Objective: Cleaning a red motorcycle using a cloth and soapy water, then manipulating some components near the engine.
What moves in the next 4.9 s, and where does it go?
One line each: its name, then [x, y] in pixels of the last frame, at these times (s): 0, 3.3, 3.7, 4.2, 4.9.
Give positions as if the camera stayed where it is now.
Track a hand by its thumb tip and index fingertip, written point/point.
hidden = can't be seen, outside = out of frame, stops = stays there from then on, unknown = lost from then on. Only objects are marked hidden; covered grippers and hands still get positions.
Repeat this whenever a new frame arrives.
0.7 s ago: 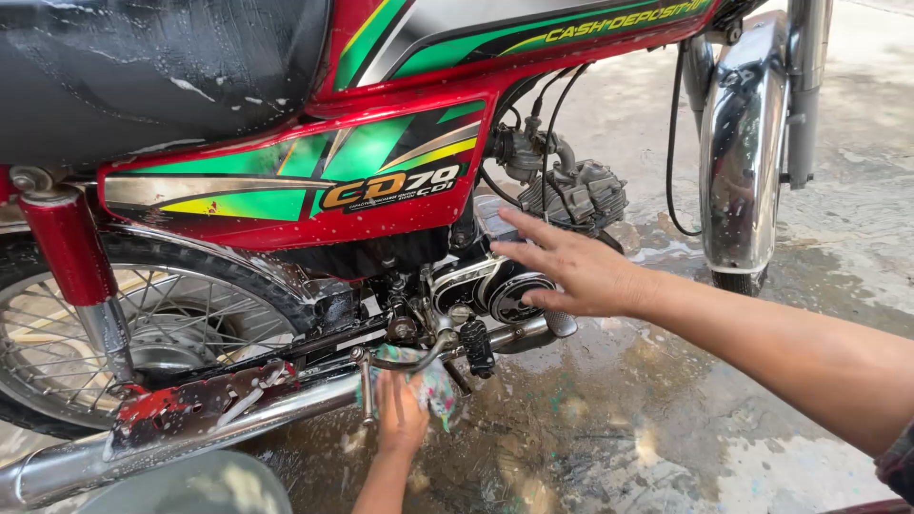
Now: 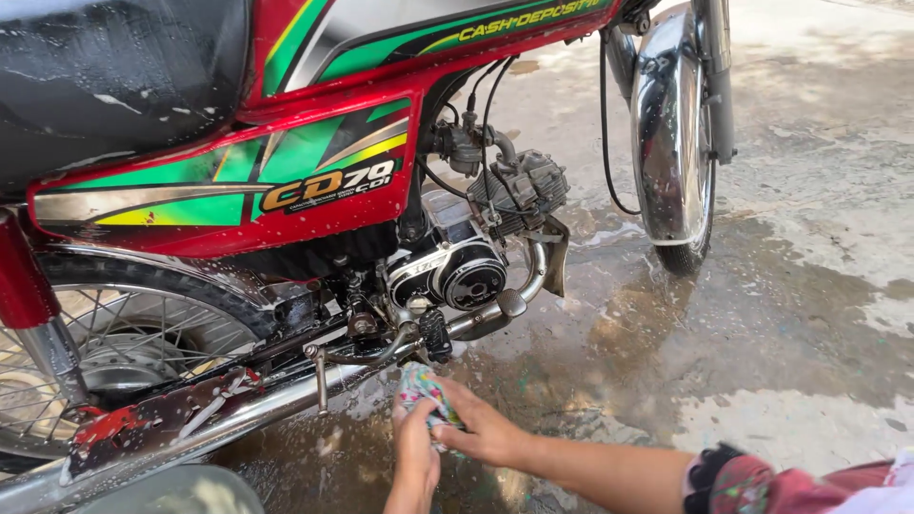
multicolored patterned cloth: [423, 393] [424, 448] stops
small dark gray scrubbing pad: hidden hidden [230, 510] [188, 486] [113, 442]
left hand: [431, 401]/[420, 376] [489, 450]/[487, 417] [243, 513]/[246, 493] unknown
right hand: [434, 444]/[430, 381] [486, 428]/[490, 394] [377, 485]/[371, 470] [381, 506]/[378, 500] [402, 400]/[395, 387]

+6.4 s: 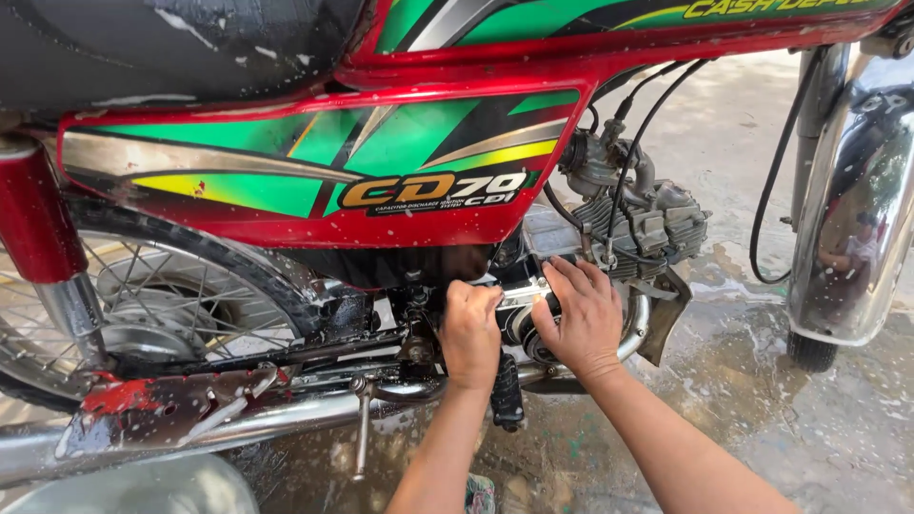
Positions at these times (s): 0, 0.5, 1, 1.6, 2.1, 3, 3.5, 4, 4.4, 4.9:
left hand: [490, 304]/[489, 299] [490, 305]/[489, 304] [470, 312]/[469, 308] [488, 305]/[484, 304] [484, 313]/[486, 309] [476, 318]/[477, 314] [466, 354]/[463, 355] [513, 323]/[514, 322] [504, 342]/[507, 340] [509, 342]/[517, 342]

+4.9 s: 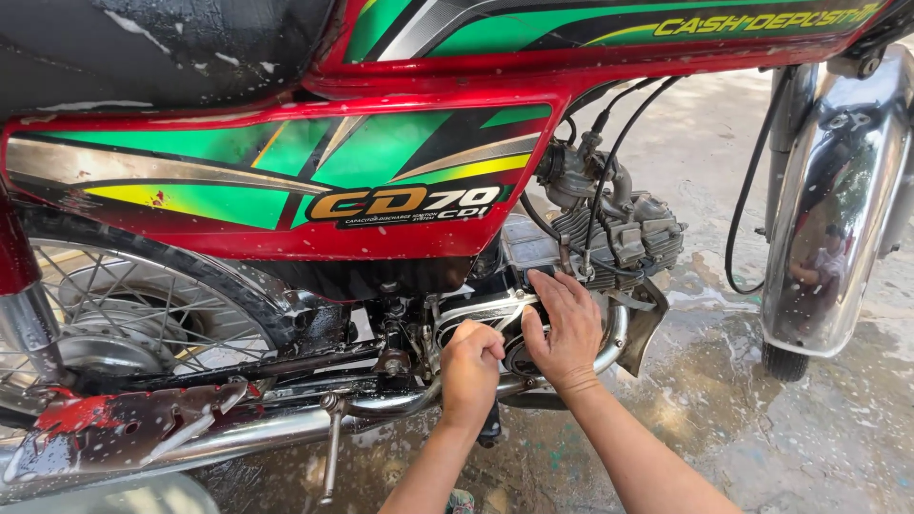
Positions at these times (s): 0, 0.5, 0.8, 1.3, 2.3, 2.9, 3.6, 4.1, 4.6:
small dark gray scrubbing pad: hidden hidden [525, 310] [570, 293] hidden hidden hidden [570, 319] [581, 313]
left hand: [493, 347]/[500, 347] [506, 326]/[508, 333] [524, 315]/[519, 322] [478, 339]/[480, 314] [467, 351]/[469, 314] [467, 351]/[470, 314] [472, 351]/[473, 313] [493, 341]/[496, 307] [505, 326]/[505, 294]
right hand: [528, 314]/[533, 277] [541, 307]/[543, 275] [552, 328]/[551, 301] [569, 300]/[569, 289] [523, 276]/[522, 270] [528, 278]/[517, 269] [542, 286]/[534, 283] [576, 326]/[577, 317] [575, 318]/[578, 313]

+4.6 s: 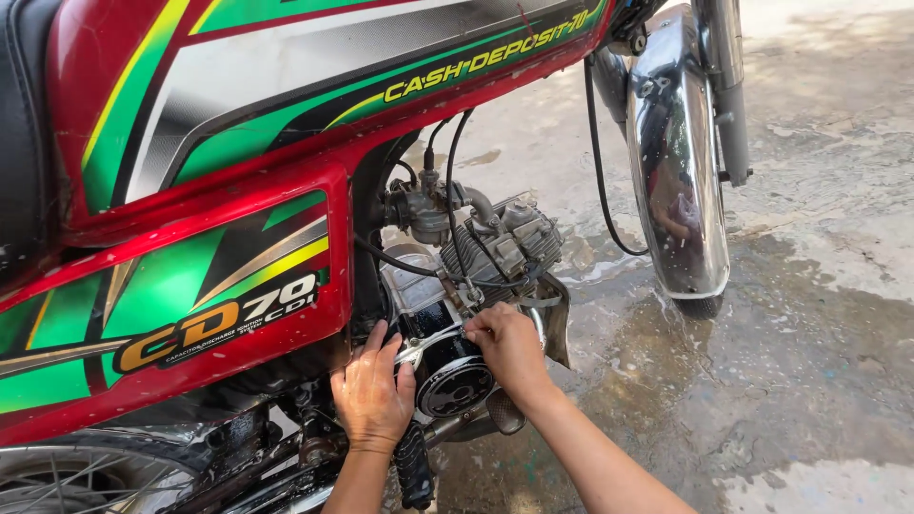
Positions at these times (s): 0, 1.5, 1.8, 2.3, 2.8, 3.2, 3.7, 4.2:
small dark gray scrubbing pad: [473, 328] hidden [463, 332] [469, 337] [475, 342] [486, 354] [483, 369] [475, 321]
right hand: [468, 335]/[469, 329] [452, 317]/[446, 314] [468, 337]/[468, 331] [459, 339]/[459, 335] [479, 352]/[478, 341] [489, 359]/[490, 356] [487, 369]/[489, 368] [484, 329]/[479, 316]

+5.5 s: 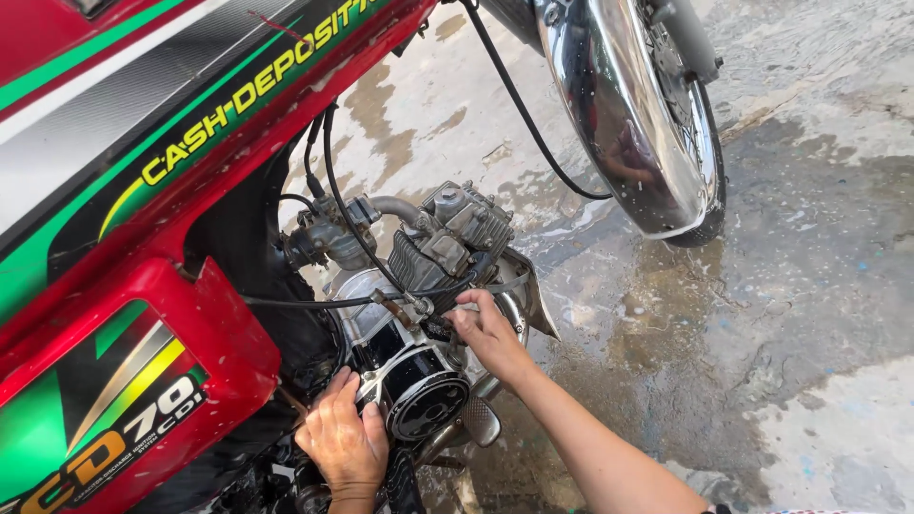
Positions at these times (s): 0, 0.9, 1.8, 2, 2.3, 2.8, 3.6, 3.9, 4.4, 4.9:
small dark gray scrubbing pad: [446, 323] [439, 321] [453, 336] [452, 324] [460, 345] [460, 343] hidden hidden hidden hidden
right hand: [455, 315]/[457, 303] [455, 328]/[456, 305] [464, 340]/[460, 331] [454, 328]/[453, 322] [464, 343]/[463, 337] [468, 347]/[469, 342] [454, 245]/[454, 240] [451, 244]/[451, 244] [443, 257]/[437, 257] [435, 259]/[434, 260]

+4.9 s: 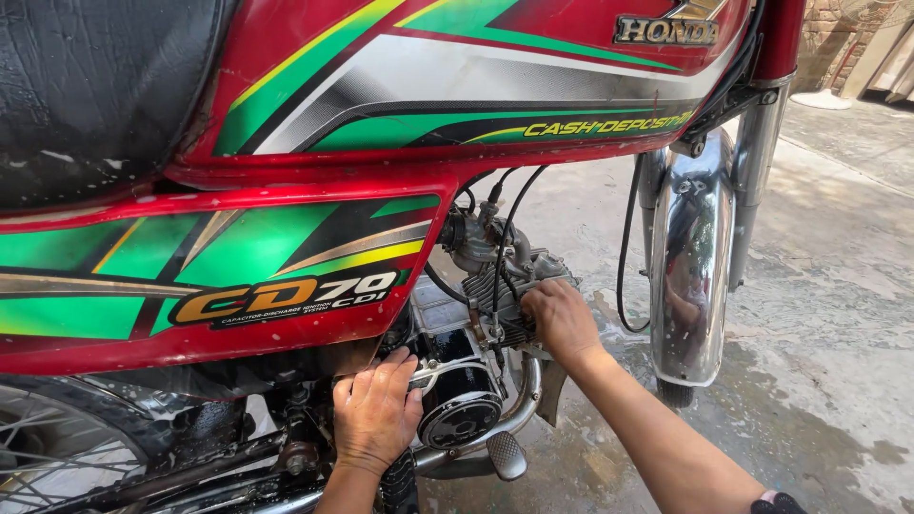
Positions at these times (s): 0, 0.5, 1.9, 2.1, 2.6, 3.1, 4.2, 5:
right hand: [531, 308]/[527, 308] [534, 309]/[527, 307] [557, 296]/[559, 290] stops

